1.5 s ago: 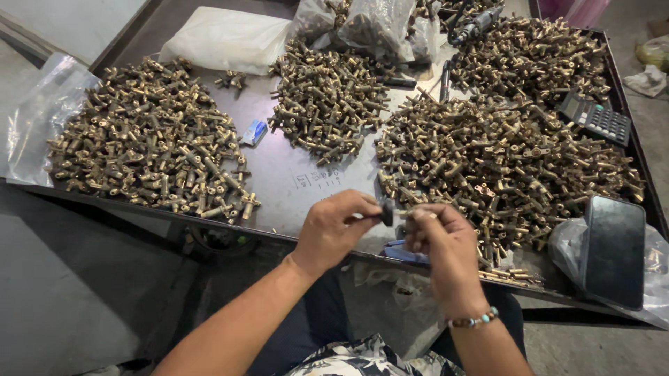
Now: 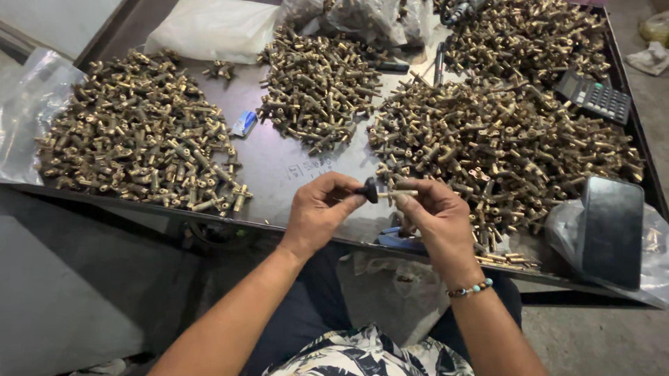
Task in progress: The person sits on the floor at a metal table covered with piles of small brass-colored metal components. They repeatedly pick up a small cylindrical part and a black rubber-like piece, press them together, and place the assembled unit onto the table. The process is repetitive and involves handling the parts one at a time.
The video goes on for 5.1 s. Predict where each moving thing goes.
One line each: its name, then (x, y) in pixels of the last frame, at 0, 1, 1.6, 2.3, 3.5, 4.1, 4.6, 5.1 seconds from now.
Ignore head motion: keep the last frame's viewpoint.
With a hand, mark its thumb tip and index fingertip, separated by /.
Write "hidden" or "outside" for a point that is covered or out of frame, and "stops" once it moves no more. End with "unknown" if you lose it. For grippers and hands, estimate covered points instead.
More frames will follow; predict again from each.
black rubber-like knob piece: (370, 190) (380, 203) (390, 207) (392, 189) (373, 187) (380, 188) (379, 191) (382, 196)
small brass fitting: (398, 194) (399, 204) (404, 209) (419, 192) hidden hidden hidden hidden
small brass fitting: hidden hidden hidden hidden hidden (441, 170) (415, 194) (410, 196)
left hand: (361, 200)/(358, 191) (372, 210)/(373, 199) (378, 211)/(380, 201) (379, 197)/(381, 185) (364, 196)/(362, 186) (370, 197)/(367, 187) (370, 201)/(368, 192) (372, 205)/(372, 195)
right hand: (403, 199)/(401, 187) (408, 203)/(405, 204) (409, 217)/(408, 207) (437, 190)/(431, 199) (378, 169)/(388, 160) (445, 158)/(443, 170) (425, 199)/(420, 183) (422, 196)/(422, 188)

